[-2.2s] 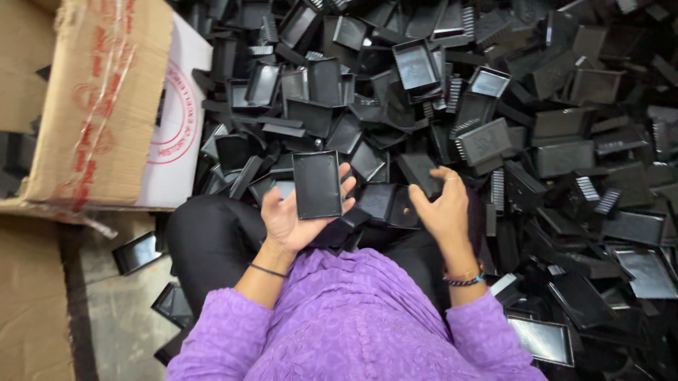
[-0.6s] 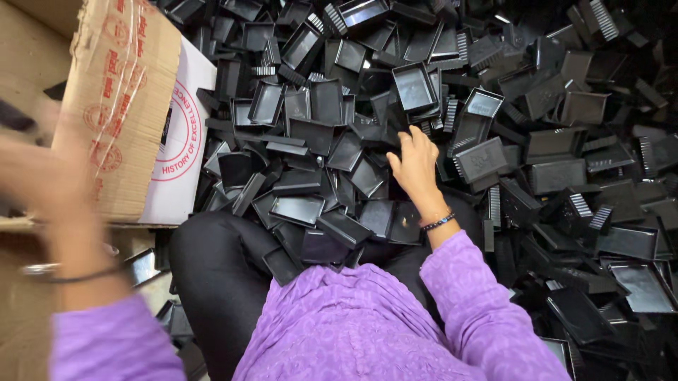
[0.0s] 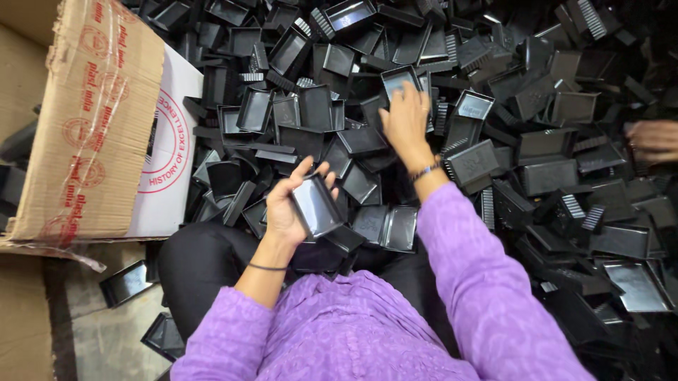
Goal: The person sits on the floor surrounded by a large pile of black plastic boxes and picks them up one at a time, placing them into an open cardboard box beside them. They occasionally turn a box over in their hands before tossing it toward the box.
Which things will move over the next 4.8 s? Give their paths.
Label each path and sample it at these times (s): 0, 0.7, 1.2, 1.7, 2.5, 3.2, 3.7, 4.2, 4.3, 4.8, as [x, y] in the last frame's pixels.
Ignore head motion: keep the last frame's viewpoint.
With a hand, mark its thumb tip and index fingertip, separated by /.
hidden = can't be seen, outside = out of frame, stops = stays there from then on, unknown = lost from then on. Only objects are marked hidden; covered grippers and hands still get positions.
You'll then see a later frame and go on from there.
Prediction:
black plastic box tray: [316, 205] [315, 213] [303, 219] [17, 161] hidden hidden hidden hidden hidden hidden
black plastic box lid: [402, 87] [337, 190] [310, 213] [22, 153] hidden hidden hidden hidden hidden hidden
black plastic box tray: hidden hidden hidden hidden [295, 208] [327, 223] [334, 227] [314, 215] [314, 212] [320, 221]
black plastic box lid: hidden hidden hidden hidden hidden [340, 192] [354, 194] [326, 204] [322, 205] [329, 213]
left hand: [300, 183]/[309, 160] [280, 172]/[320, 167] [261, 181]/[301, 181] [23, 157]/[29, 159] [278, 179]/[302, 176] [324, 184]/[334, 187] [348, 210]/[340, 196] [278, 177]/[312, 170] [286, 180]/[314, 172] [288, 182]/[322, 179]
right hand: [376, 101]/[388, 85] [333, 215]/[347, 178] [320, 245]/[328, 211] [330, 168]/[346, 142] [331, 112]/[345, 103] [346, 222]/[350, 200] [361, 172]/[366, 182] [329, 235]/[336, 198] [323, 239]/[328, 203] [327, 251]/[332, 215]

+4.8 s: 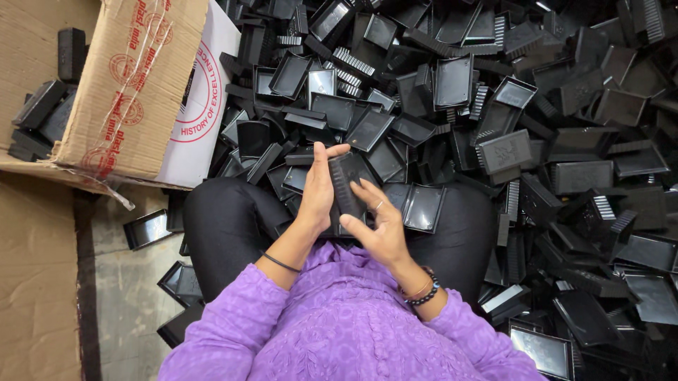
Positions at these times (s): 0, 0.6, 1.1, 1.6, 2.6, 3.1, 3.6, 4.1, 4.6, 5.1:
black plastic box tray: [341, 190] [309, 205] [44, 92] hidden hidden hidden hidden hidden hidden hidden
black plastic box lid: [351, 184] [311, 199] hidden hidden hidden hidden hidden hidden hidden hidden
black plastic box: hidden [359, 178] [361, 163] [310, 172] [342, 181] [332, 194] [14, 70] hidden hidden hidden
black plastic box: [370, 129] [370, 129] [370, 129] [370, 129] [370, 129] [370, 129] [367, 128] [373, 161] [346, 165] [335, 177]
left hand: [314, 148]/[347, 150] [282, 170]/[273, 177] [221, 103]/[190, 92] [287, 141]/[303, 136] [309, 149]/[339, 145] [315, 157]/[310, 176] [57, 41]/outside [402, 96]/[410, 90] [326, 139]/[352, 145] [292, 146]/[323, 137]
right hand: [345, 220]/[353, 186] [330, 225]/[332, 199] [361, 173]/[369, 161] [402, 90]/[420, 77] [342, 204]/[352, 171] [335, 218]/[341, 197] [362, 127]/[392, 107] [353, 185]/[379, 161] [355, 176]/[362, 151] [341, 203]/[347, 171]

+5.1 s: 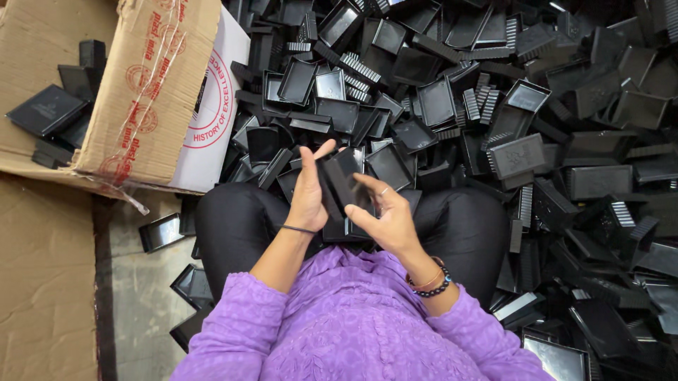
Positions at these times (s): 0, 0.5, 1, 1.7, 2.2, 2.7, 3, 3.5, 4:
black plastic box: [343, 182] [331, 190] [54, 82] hidden hidden hidden hidden hidden hidden
black plastic box: [389, 168] [389, 168] [383, 163] [319, 178] [343, 193] [349, 181] [331, 193] [48, 74] hidden
left hand: [301, 151]/[332, 142] [327, 178]/[323, 155] [103, 75]/[99, 73] [301, 148]/[308, 136] [326, 152]/[360, 164] [311, 145]/[345, 139] [293, 155]/[325, 161] outside/[17, 113] [371, 80]/[379, 37]
right hand: [349, 208]/[355, 175] [343, 214]/[351, 180] [370, 176]/[381, 166] [369, 110]/[385, 96] [375, 178]/[376, 162] [347, 206]/[357, 175] [334, 233]/[348, 192] [371, 168]/[364, 145] [383, 173]/[397, 149]

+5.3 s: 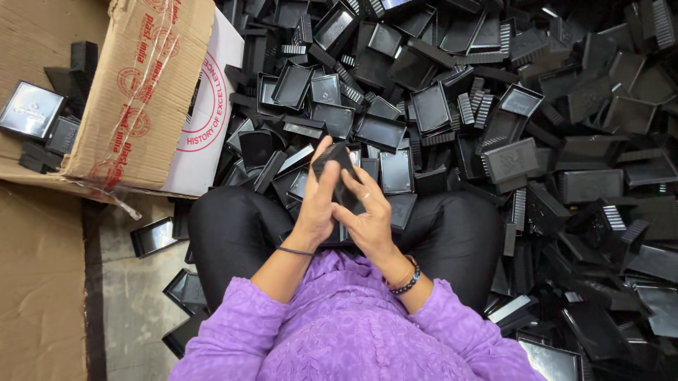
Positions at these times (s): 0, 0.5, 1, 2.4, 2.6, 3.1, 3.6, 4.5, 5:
black plastic box: [339, 175] [266, 158] hidden hidden hidden hidden hidden hidden hidden
black plastic box: [380, 131] [380, 131] [369, 159] [343, 171] [345, 178] [305, 200] hidden hidden hidden
black plastic box tray: hidden hidden hidden hidden hidden hidden hidden [306, 194] [331, 185]
black plastic box lid: hidden hidden hidden hidden hidden hidden hidden [376, 137] [337, 178]
left hand: [324, 164]/[325, 142] [270, 154]/[259, 135] [147, 37]/outside [298, 143]/[330, 134] [327, 162]/[333, 143] [309, 181]/[309, 160] [207, 76]/[130, 49] [269, 155]/[308, 152] [292, 151]/[327, 153]
right hand: [332, 205]/[345, 174] [331, 185]/[332, 171] [381, 159]/[385, 144] [336, 193]/[350, 163] [333, 200]/[349, 169] [320, 213]/[322, 197] [355, 179]/[372, 174] [364, 157]/[381, 115] [327, 204]/[334, 173]

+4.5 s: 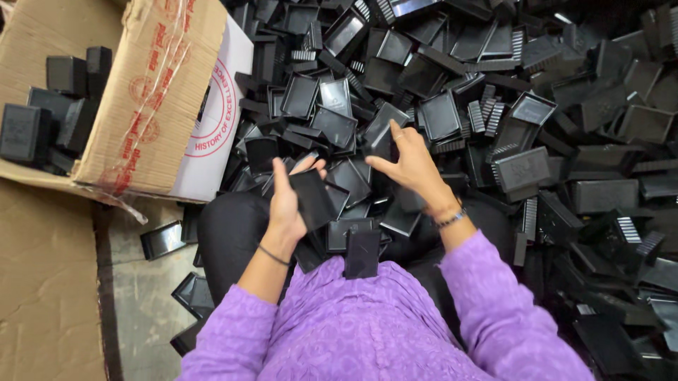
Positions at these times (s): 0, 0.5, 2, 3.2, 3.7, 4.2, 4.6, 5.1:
black plastic box tray: [312, 199] [337, 191] hidden hidden hidden hidden hidden hidden
black plastic box lid: [383, 143] [344, 184] hidden hidden hidden hidden hidden hidden
black plastic box: hidden hidden [300, 200] [329, 193] [325, 196] [43, 50] hidden hidden
black plastic box lid: [385, 125] [385, 125] [385, 125] [385, 125] [385, 125] [381, 129] [380, 115] [372, 134]
left hand: [277, 160]/[315, 157] [299, 156]/[334, 159] [280, 165]/[281, 174] [288, 155]/[324, 159] [309, 173]/[305, 185] [21, 57]/[28, 90] [337, 155]/[314, 134] [313, 162]/[310, 147]
right hand: [371, 163]/[389, 121] [334, 210]/[341, 180] [352, 117]/[354, 97] [339, 229]/[352, 191] [338, 214]/[341, 196] [369, 138]/[386, 135] [369, 117]/[392, 114] [394, 110]/[410, 106]

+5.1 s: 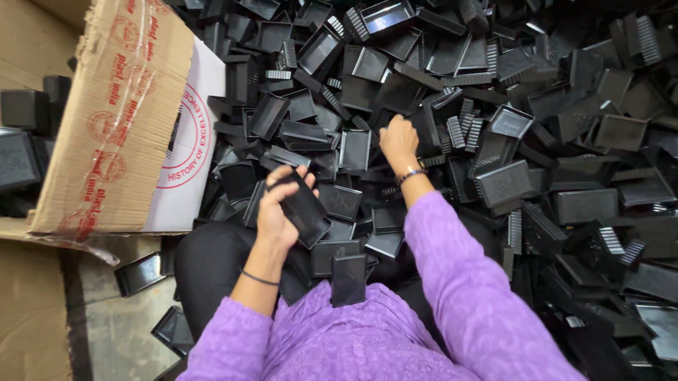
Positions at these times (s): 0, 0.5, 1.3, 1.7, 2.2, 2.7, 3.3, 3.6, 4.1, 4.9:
black plastic box tray: [302, 208] [320, 230] [309, 218] [306, 221] [312, 217] [307, 223] [80, 167] hidden hidden hidden
black plastic box lid: [424, 129] [361, 169] [315, 213] [311, 218] [315, 215] [309, 221] [90, 167] hidden hidden hidden
black plastic box tray: hidden hidden hidden hidden hidden hidden hidden hidden [317, 230] [330, 208]
left hand: [294, 185]/[289, 169] [320, 187]/[327, 189] [272, 180]/[309, 182] [276, 180]/[299, 187] [267, 183]/[304, 170] [285, 191]/[286, 197] [70, 146]/[58, 154] [212, 151]/[148, 122] [311, 193]/[324, 183] [297, 165]/[334, 163]
right hand: [375, 125]/[391, 120] [378, 174]/[398, 141] [322, 260]/[333, 213] [316, 254]/[322, 216] [321, 241]/[329, 213] [318, 247]/[324, 215] [353, 201]/[368, 182] [377, 172]/[377, 157] [362, 177]/[365, 157] [349, 218]/[360, 185]

